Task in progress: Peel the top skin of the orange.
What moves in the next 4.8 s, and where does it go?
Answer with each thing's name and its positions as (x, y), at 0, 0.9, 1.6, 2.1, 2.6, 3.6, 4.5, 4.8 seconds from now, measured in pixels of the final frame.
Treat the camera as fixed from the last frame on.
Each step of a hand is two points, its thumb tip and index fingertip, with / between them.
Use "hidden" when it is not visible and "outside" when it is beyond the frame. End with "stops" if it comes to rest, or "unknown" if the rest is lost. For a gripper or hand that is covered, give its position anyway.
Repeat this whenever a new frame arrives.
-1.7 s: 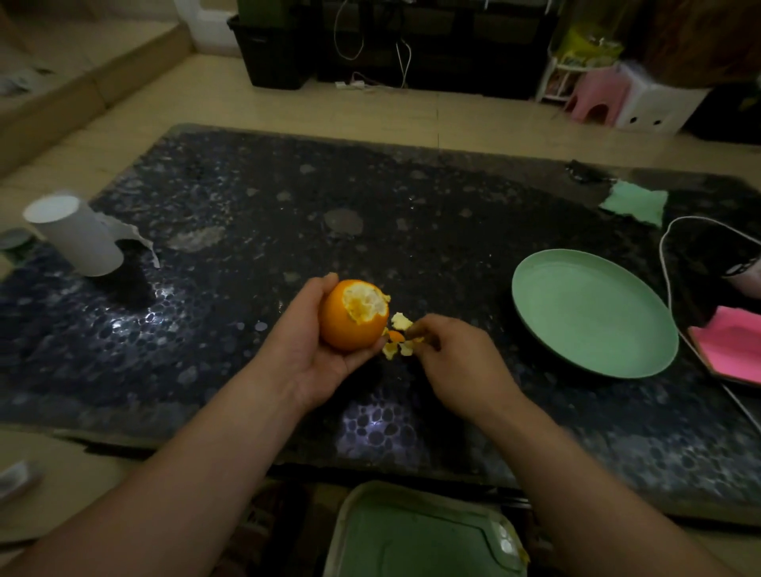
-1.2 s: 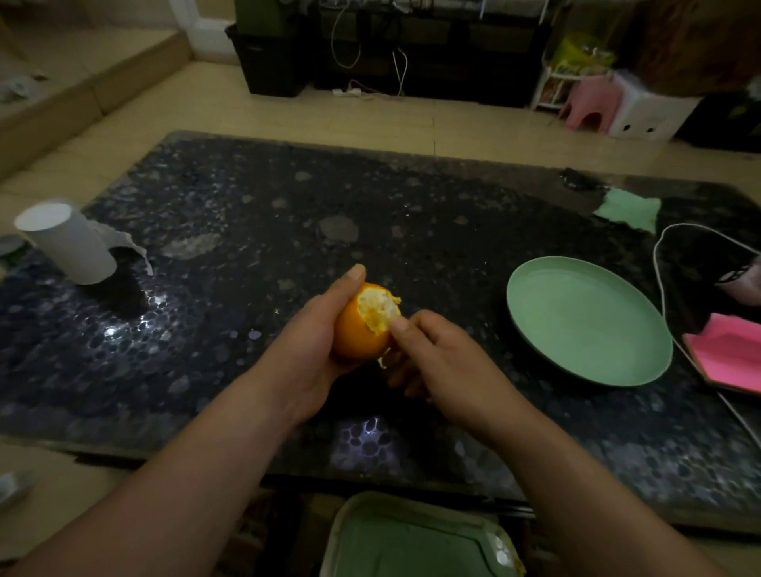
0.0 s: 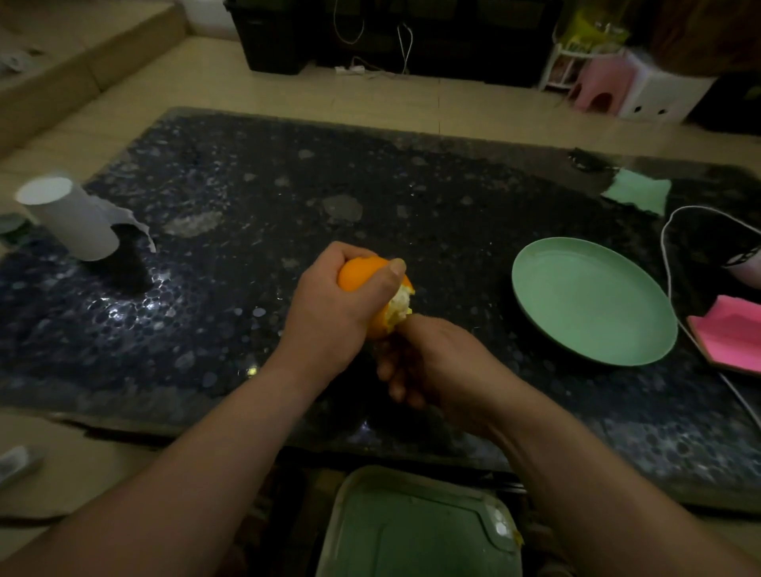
partly peeled orange: (375, 295) (376, 301) (370, 297) (338, 283) (347, 297) (377, 297) (355, 291) (337, 290)
left hand: (398, 262)/(381, 258) (393, 261)/(381, 269) (365, 246)/(384, 275) (320, 240)/(368, 266) (331, 249)/(352, 276) (371, 243)/(387, 271) (337, 244)/(382, 274) (309, 253)/(360, 276)
right hand: (393, 322)/(378, 355) (391, 330)/(380, 352) (398, 316)/(397, 346) (404, 299)/(399, 321) (409, 314)/(412, 328) (408, 302)/(409, 333) (402, 288)/(396, 316) (402, 294)/(396, 318)

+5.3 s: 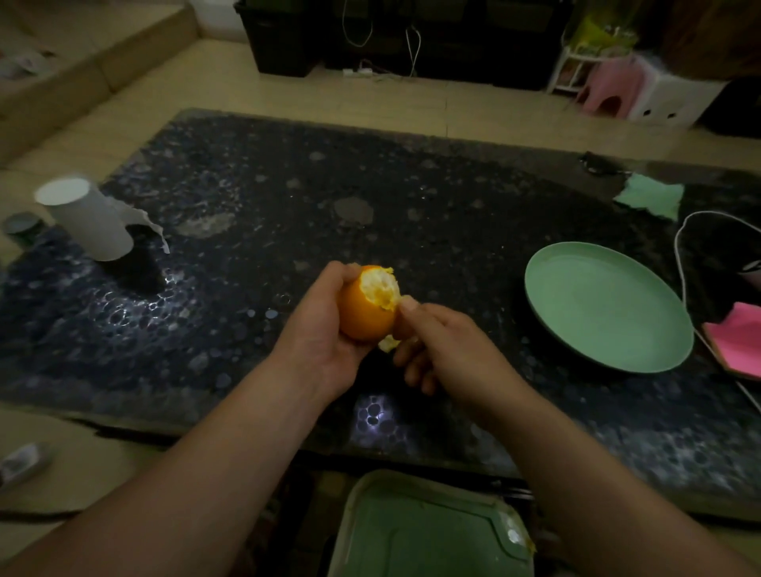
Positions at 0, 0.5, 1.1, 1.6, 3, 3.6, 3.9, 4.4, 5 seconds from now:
partly peeled orange: (369, 303) (385, 293) (389, 288) (388, 281) (392, 331) (384, 323) (350, 306) (364, 309) (384, 324)
left hand: (361, 269)/(378, 275) (395, 267)/(384, 257) (402, 266)/(386, 250) (389, 240)/(387, 253) (398, 279)/(405, 301) (395, 269)/(402, 297) (351, 261)/(385, 293) (352, 254)/(383, 287) (387, 266)/(400, 298)
right hand: (406, 299)/(396, 335) (409, 304)/(396, 336) (422, 317)/(402, 336) (418, 294)/(408, 320) (417, 334)/(430, 355) (419, 336)/(439, 352) (422, 317)/(412, 334) (421, 312)/(416, 326) (413, 315)/(427, 338)

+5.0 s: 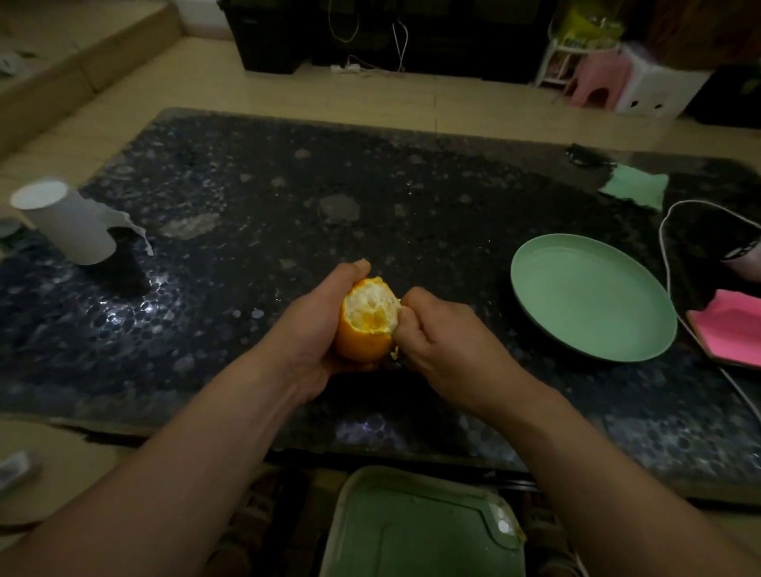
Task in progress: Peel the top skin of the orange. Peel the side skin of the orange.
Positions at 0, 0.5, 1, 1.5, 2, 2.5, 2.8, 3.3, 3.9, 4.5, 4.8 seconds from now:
partly peeled orange: (367, 320) (365, 320) (364, 323) (334, 293) (341, 295) (353, 290) (375, 288) (366, 302) (379, 310) stops
left hand: (369, 262)/(383, 294) (368, 261)/(382, 292) (368, 257)/(383, 293) (316, 248)/(369, 276) (319, 255)/(353, 270) (340, 249)/(369, 266) (365, 235)/(382, 267) (366, 248)/(376, 268) (385, 260)/(388, 279) (372, 249)/(394, 281) (373, 238)/(380, 277)
right hand: (396, 310)/(411, 334) (393, 319)/(395, 334) (386, 320)/(386, 331) (402, 302)/(391, 289) (411, 296)/(395, 297) (391, 291)/(376, 309) (404, 294)/(391, 282) (395, 307)/(386, 281) (401, 310)/(396, 305) (415, 307)/(390, 299) (416, 308)/(396, 290)

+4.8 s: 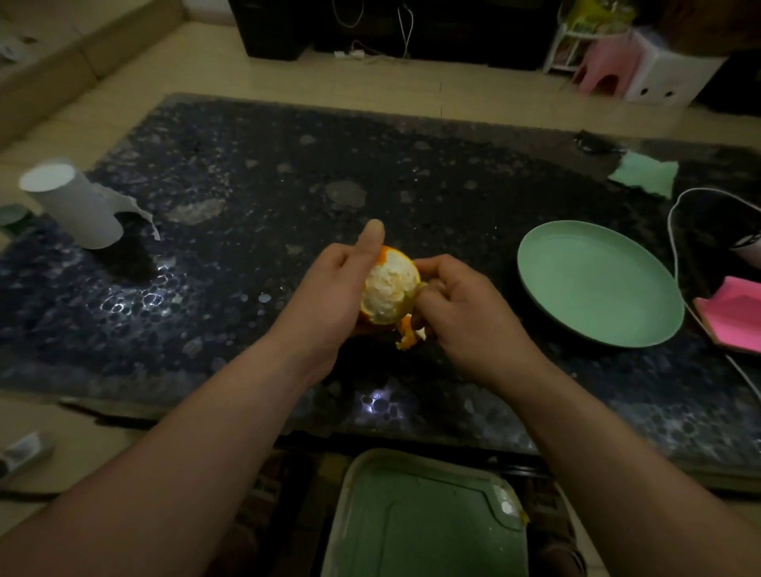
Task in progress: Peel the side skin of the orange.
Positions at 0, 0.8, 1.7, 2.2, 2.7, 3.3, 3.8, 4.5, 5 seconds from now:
partly peeled orange: (388, 287) (363, 289) (382, 287) (385, 285) (382, 277) (382, 270) (390, 277) (361, 266) (357, 270)
left hand: (382, 219)/(388, 260) (347, 237)/(382, 270) (382, 238)/(380, 263) (376, 236)/(383, 260) (379, 225)/(373, 245) (369, 217)/(375, 245) (386, 224)/(382, 244) (334, 222)/(379, 248) (332, 222)/(368, 250)
right hand: (423, 290)/(404, 273) (412, 307)/(397, 308) (401, 299)/(416, 305) (414, 294)/(418, 302) (407, 283)/(413, 294) (411, 275)/(413, 304) (403, 296)/(395, 308) (409, 298)/(399, 303) (397, 287)/(397, 313)

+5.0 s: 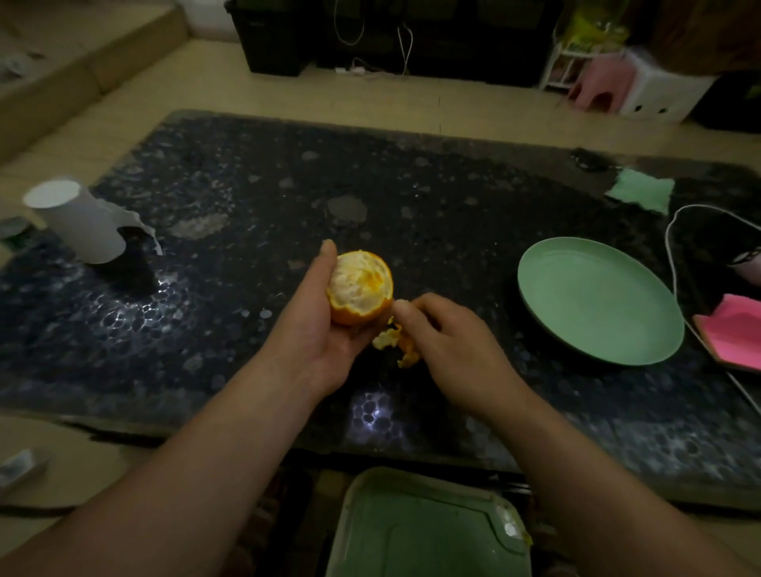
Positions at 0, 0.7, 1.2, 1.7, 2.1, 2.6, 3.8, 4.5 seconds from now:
partly peeled orange: (359, 288) (385, 303) (387, 313) (387, 314) (380, 304) (353, 286) (400, 313) (382, 301)
left hand: (335, 241)/(370, 268) (371, 249)/(399, 277) (386, 259)/(393, 284) (388, 256)/(393, 280) (361, 249)/(390, 280) (334, 257)/(366, 270) (386, 255)/(414, 286) (363, 248)/(416, 282)
right hand: (399, 306)/(399, 332) (410, 315)/(419, 344) (404, 342)/(388, 355) (401, 341)/(389, 358) (409, 333)/(403, 353) (422, 330)/(405, 328) (413, 328)/(413, 351) (416, 300)/(420, 326)

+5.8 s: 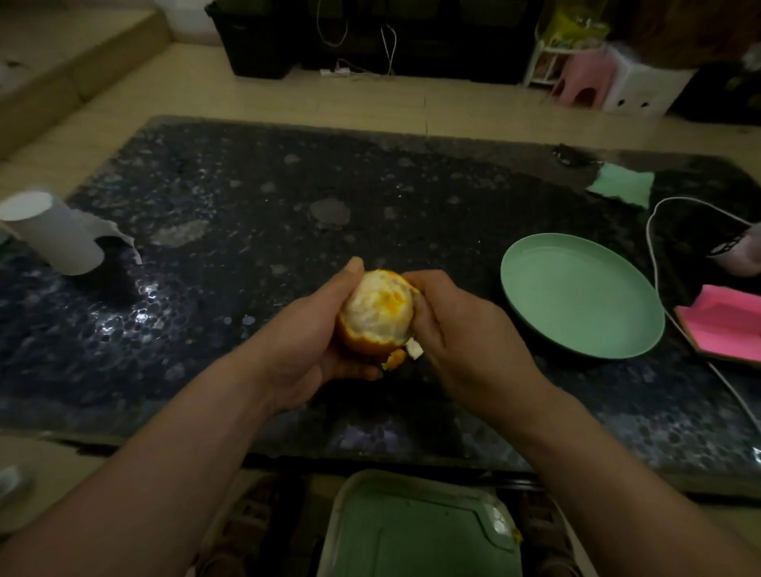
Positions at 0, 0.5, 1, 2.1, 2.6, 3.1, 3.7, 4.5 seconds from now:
partly peeled orange: (376, 313) (373, 350) (366, 350) (367, 333) (368, 331) (360, 313) (357, 316) (365, 321)
left hand: (361, 263)/(401, 297) (387, 303)/(392, 316) (382, 294)/(392, 314) (387, 286)/(384, 302) (389, 290)/(382, 304) (361, 265)/(374, 285) (366, 260)/(380, 286) (385, 280)/(379, 288)
right hand: (412, 302)/(400, 287) (402, 338)/(387, 324) (400, 326)/(386, 316) (394, 324)/(389, 337) (392, 328)/(379, 339) (420, 329)/(396, 320) (384, 317)/(377, 312) (387, 318)/(379, 321)

